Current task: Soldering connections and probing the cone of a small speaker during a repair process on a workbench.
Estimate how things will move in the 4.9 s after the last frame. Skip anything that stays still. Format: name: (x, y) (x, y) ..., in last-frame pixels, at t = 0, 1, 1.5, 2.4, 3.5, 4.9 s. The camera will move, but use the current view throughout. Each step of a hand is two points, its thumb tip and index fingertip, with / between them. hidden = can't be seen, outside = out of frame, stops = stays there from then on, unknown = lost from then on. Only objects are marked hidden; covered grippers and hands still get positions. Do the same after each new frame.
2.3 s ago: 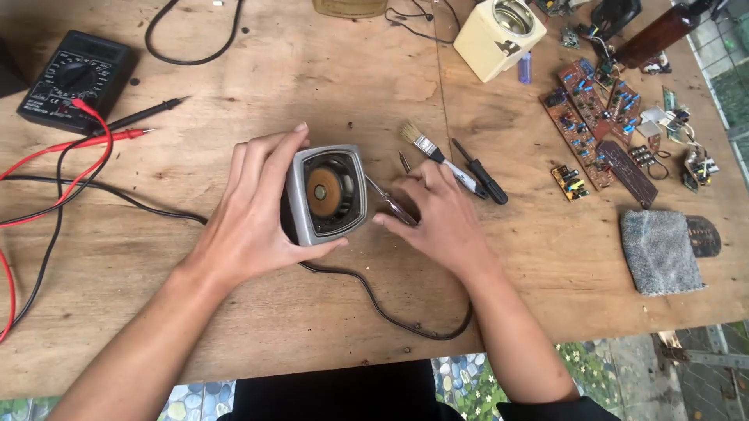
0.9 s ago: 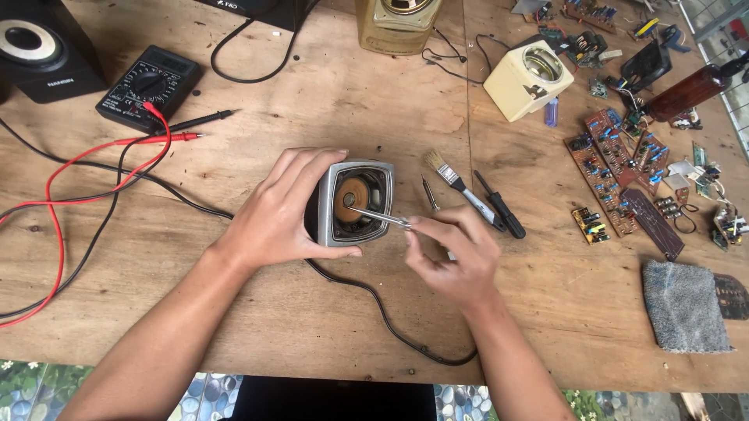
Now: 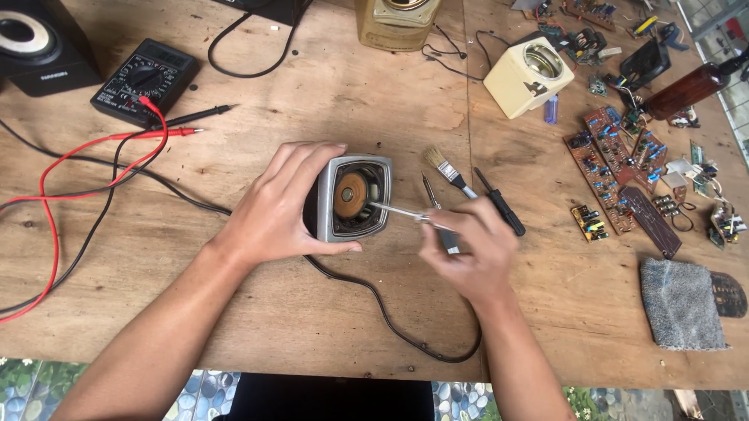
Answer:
clear-handled tester screwdriver: (421, 216) (430, 209) (419, 206) (411, 204) (416, 220) (419, 209)
right hand: (424, 222)/(431, 215) (441, 214)/(448, 212) (423, 213)/(429, 208) (419, 217)/(425, 208) (431, 226)/(428, 221) (435, 216)/(424, 212)

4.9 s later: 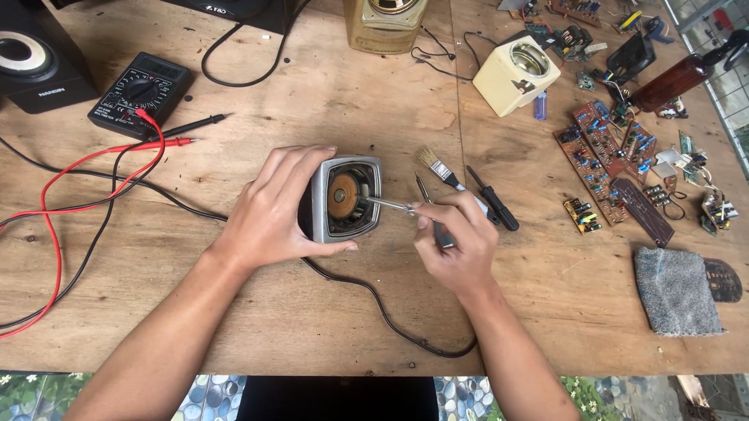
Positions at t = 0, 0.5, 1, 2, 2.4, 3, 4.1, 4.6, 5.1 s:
clear-handled tester screwdriver: (411, 208) (417, 211) (409, 209) (422, 206) (418, 217) (414, 220) (409, 227) (417, 223) (417, 219)
right hand: (426, 214)/(416, 211) (435, 216)/(425, 211) (425, 214)/(414, 212) (425, 212)/(435, 211) (415, 231)/(424, 216) (417, 235)/(420, 217) (424, 238)/(419, 229) (434, 221)/(427, 220) (426, 228)/(422, 220)

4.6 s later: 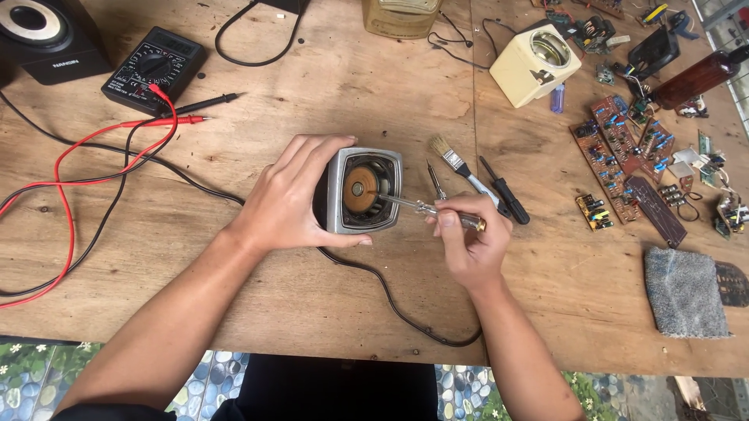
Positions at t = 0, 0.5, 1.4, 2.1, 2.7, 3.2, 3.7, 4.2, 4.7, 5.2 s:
clear-handled tester screwdriver: (428, 209) (429, 205) (430, 208) (431, 223) (435, 205) (417, 224) (429, 210) (420, 223) (418, 211) (422, 211)
right hand: (445, 208)/(438, 207) (438, 214)/(434, 206) (447, 206)/(437, 209) (450, 221)/(441, 219) (451, 211)/(450, 203) (434, 222)/(429, 223) (441, 218)/(436, 211) (429, 229)/(423, 223) (432, 224)/(425, 216) (435, 220)/(428, 214)

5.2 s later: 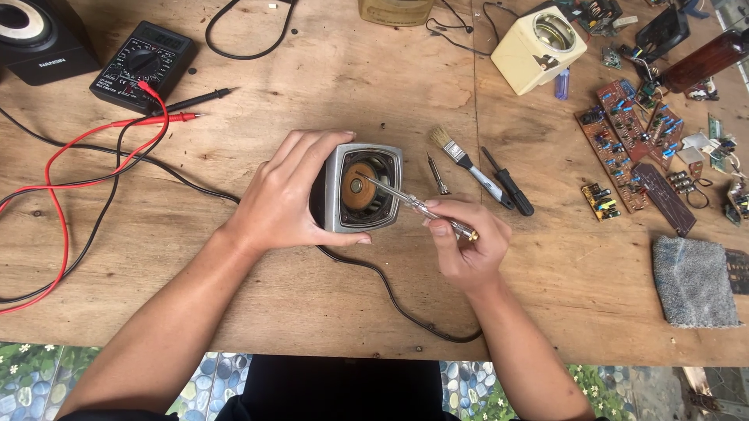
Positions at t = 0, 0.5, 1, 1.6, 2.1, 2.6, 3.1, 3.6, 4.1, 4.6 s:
clear-handled tester screwdriver: (421, 207) (418, 210) (422, 221) (427, 203) (410, 216) (429, 218) (410, 211) (416, 225) (429, 210) (421, 199)
right hand: (435, 216)/(428, 209) (432, 223)/(426, 215) (439, 219)/(431, 220) (440, 204)/(431, 202) (423, 228)/(416, 221) (443, 218)/(436, 221) (427, 224)/(417, 216) (438, 227)/(430, 231) (448, 209)/(437, 212) (434, 205)/(425, 201)

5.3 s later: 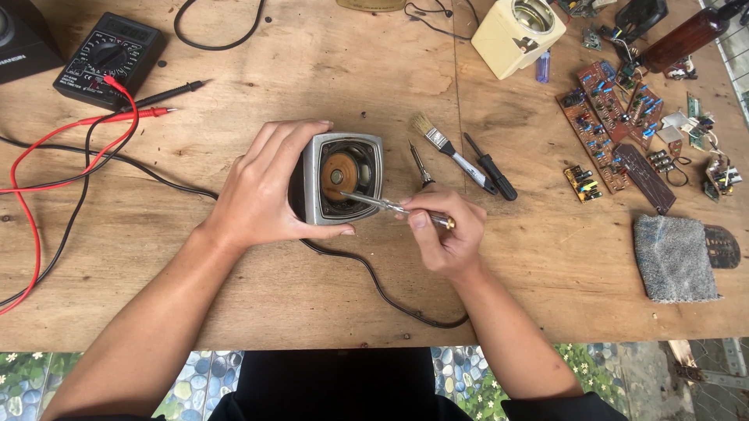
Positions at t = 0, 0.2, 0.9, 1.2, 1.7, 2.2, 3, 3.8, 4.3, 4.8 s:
clear-handled tester screwdriver: (398, 208) (404, 209) (396, 194) (392, 204) (403, 213) (401, 193) (394, 205) (407, 199) stops
right hand: (413, 213)/(404, 212) (425, 209)/(415, 210) (413, 203)/(403, 197) (405, 215)/(398, 208) (419, 212)/(410, 214) (416, 201)/(407, 198) (406, 211)/(399, 207) (425, 200)/(415, 204) (425, 200)/(416, 202) (429, 199)/(431, 197)

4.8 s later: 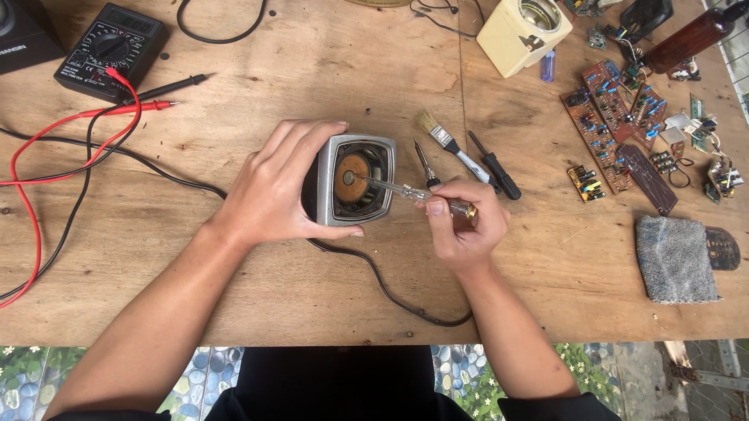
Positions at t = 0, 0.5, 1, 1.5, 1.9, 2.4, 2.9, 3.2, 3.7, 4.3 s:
clear-handled tester screwdriver: (415, 194) (416, 190) (417, 190) (420, 185) (445, 173) (422, 185) (423, 181) (431, 181) (418, 183) (427, 177)
right hand: (436, 195)/(437, 193) (426, 202)/(448, 188) (435, 196)/(452, 187) (452, 180)/(461, 176) (496, 171)/(494, 165) (452, 190)/(460, 180) (457, 182)/(463, 176) (472, 187)/(475, 178) (454, 189)/(458, 181) (462, 183)/(463, 175)

